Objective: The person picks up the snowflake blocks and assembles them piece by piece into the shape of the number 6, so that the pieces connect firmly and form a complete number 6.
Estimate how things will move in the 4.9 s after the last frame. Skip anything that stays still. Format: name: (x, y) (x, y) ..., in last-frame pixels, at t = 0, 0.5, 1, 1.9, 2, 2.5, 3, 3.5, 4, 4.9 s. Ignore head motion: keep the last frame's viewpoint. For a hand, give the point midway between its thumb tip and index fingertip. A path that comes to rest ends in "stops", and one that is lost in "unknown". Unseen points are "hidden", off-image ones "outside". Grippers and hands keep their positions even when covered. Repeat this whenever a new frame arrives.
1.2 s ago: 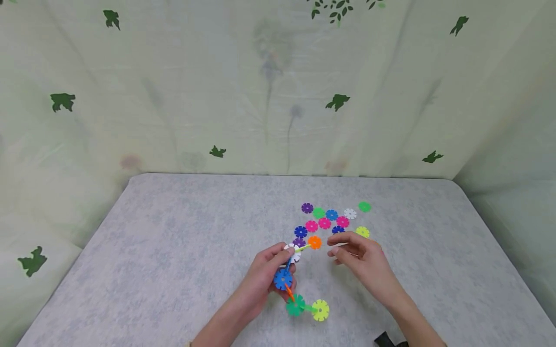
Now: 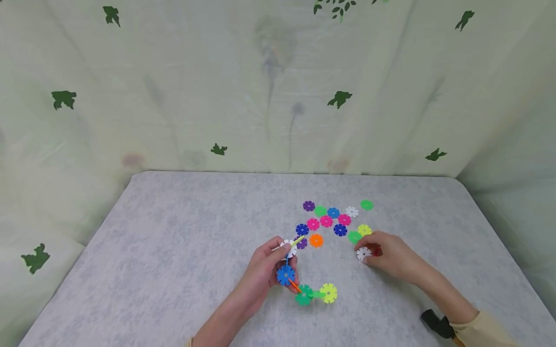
multicolored snowflake block chain: (286, 275) (285, 275) (288, 280) (290, 286) (292, 286) (293, 299) (288, 300) (292, 293) stops
yellow snowflake block: (298, 241) (298, 242) (303, 248) (310, 258) (310, 256) (307, 263) (294, 261) (288, 255) stops
white snowflake block: (364, 254) (353, 249) (335, 247) (321, 254) (322, 251) (316, 255) (301, 250) (293, 242) stops
orange snowflake block: (316, 240) (316, 240) (316, 240) (316, 240) (316, 240) (316, 240) (316, 240) (316, 240) (318, 244) (335, 251)
left hand: (282, 248) (282, 248) (288, 254) (294, 260) (295, 260) (302, 256) (292, 251) (284, 244) stops
right hand: (350, 256) (342, 247) (327, 242) (315, 248) (315, 244) (312, 250) (312, 245) (310, 239) (309, 244) (329, 250)

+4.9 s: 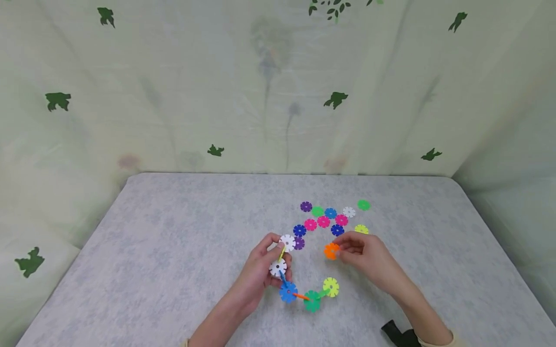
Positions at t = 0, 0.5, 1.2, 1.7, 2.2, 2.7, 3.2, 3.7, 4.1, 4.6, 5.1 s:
multicolored snowflake block chain: (288, 292) (291, 294) (295, 305) (292, 308) (306, 313) (297, 297) (293, 288) (292, 288) (292, 289) (294, 295) (298, 305)
yellow snowflake block: (282, 254) (284, 256) (294, 264) (292, 267) (293, 272) (281, 259) (275, 253) (274, 253) (274, 254) (279, 259) (287, 268)
white snowflake block: (288, 243) (291, 244) (300, 253) (299, 256) (297, 259) (284, 246) (277, 240) (275, 241) (276, 242) (282, 246) (292, 254)
orange snowflake block: (332, 252) (327, 251) (317, 252) (311, 256) (309, 255) (293, 239) (286, 232) (283, 232) (284, 233) (291, 239) (302, 250)
pink snowflake block: (379, 257) (379, 257) (379, 257) (379, 257) (379, 257) (379, 257) (379, 257) (379, 256) (370, 248) (352, 240) (335, 243)
left hand: (278, 245) (282, 246) (291, 256) (290, 258) (294, 257) (279, 248) (272, 241) (271, 243) (272, 243) (279, 246) (288, 256)
right hand: (326, 250) (319, 248) (311, 251) (306, 257) (306, 251) (339, 237) (366, 249) (368, 256) (360, 245) (347, 237) (329, 239)

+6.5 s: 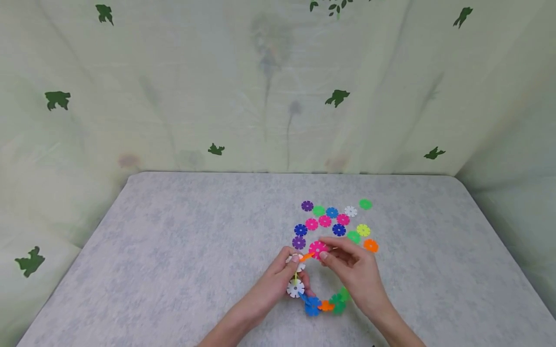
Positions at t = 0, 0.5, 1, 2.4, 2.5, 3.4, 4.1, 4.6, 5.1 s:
multicolored snowflake block chain: (313, 306) (311, 316) (307, 312) (304, 312) (304, 313) (313, 313) (313, 323) (314, 323) (308, 317)
yellow snowflake block: (296, 277) (292, 294) (286, 290) (285, 288) (286, 287) (289, 291) (288, 296) (290, 297) (287, 293)
white snowflake block: (296, 262) (293, 282) hidden (286, 275) (287, 275) (286, 279) stops
orange snowflake block: (307, 257) hidden hidden (296, 266) (296, 266) (293, 268) (295, 269) (295, 271) (292, 275)
pink snowflake block: (318, 250) (305, 260) (297, 254) (301, 254) (301, 254) (300, 255) stops
orange snowflake block: (371, 246) (371, 246) (371, 246) (368, 254) (366, 252) (324, 253) (314, 257) stops
right hand: (312, 247) (304, 259) (340, 243) (358, 253) (355, 250) (316, 251) (310, 258) (307, 261) (319, 250)

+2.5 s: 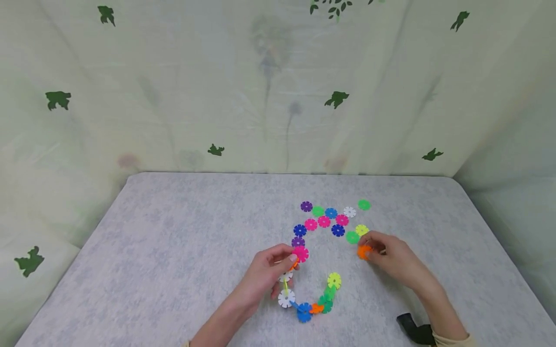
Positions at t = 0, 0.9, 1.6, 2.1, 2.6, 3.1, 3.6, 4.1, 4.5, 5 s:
multicolored snowflake block chain: (304, 312) (313, 312) (313, 322) (314, 323) (308, 316) stops
orange snowflake block: (295, 266) (293, 268) (295, 269) (295, 271) (291, 275) stops
orange snowflake block: (365, 252) (324, 252) (314, 257) stops
yellow snowflake block: (361, 229) (361, 229) (361, 229) (361, 229) (361, 229) (361, 229) (364, 230) (366, 228) (362, 231) (343, 247)
right hand: (354, 250) (316, 251) (309, 258) (307, 261) (319, 250) (350, 232) (353, 231) (355, 230) (352, 231) (334, 242)

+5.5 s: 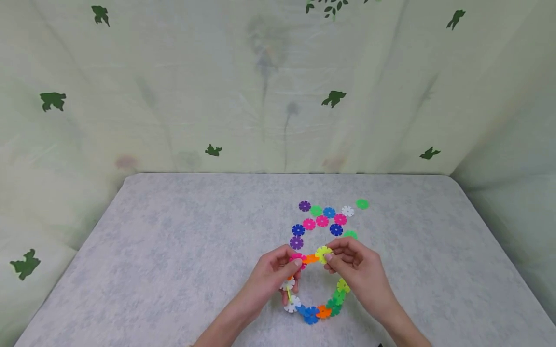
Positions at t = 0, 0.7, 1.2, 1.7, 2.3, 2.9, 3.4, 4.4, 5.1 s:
multicolored snowflake block chain: (311, 315) (327, 312) (323, 317) stops
yellow snowflake block: (288, 294) (300, 299) (295, 310) (290, 313) stops
white snowflake block: (288, 283) (295, 287) (288, 300) (282, 304) stops
orange snowflake block: (293, 277) (297, 279) (291, 287) (284, 291) stops
pink snowflake block: (298, 260) (299, 264) (298, 277) (289, 281) (286, 279) stops
orange snowflake block: (311, 259) (311, 258) (305, 267) (297, 272) (294, 270) (294, 269) (292, 267) stops
yellow snowflake block: (324, 254) (320, 250) (313, 258) (305, 260) (302, 257) (302, 257) (300, 257) stops
green snowflake block: (350, 235) (350, 235) (350, 235) (350, 235) (350, 235) (351, 236) (351, 239) (324, 252) (313, 253)
right hand: (318, 250) (314, 247) (312, 257) (310, 258) (343, 232) (344, 237) (344, 238) (315, 250) (307, 254)

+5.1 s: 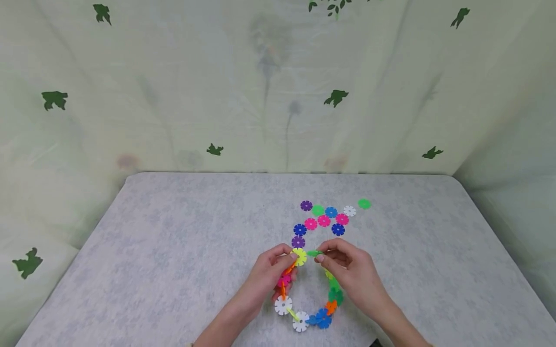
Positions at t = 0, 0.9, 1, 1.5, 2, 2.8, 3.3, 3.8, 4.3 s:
dark blue snowflake block: (338, 229) (338, 229) (338, 229) (338, 229) (338, 229) (338, 229) (342, 236) (344, 238) (333, 251)
right hand: (309, 254) (309, 255) (309, 257) (306, 260) (316, 249) (330, 229) (333, 235) (336, 237) (323, 248)

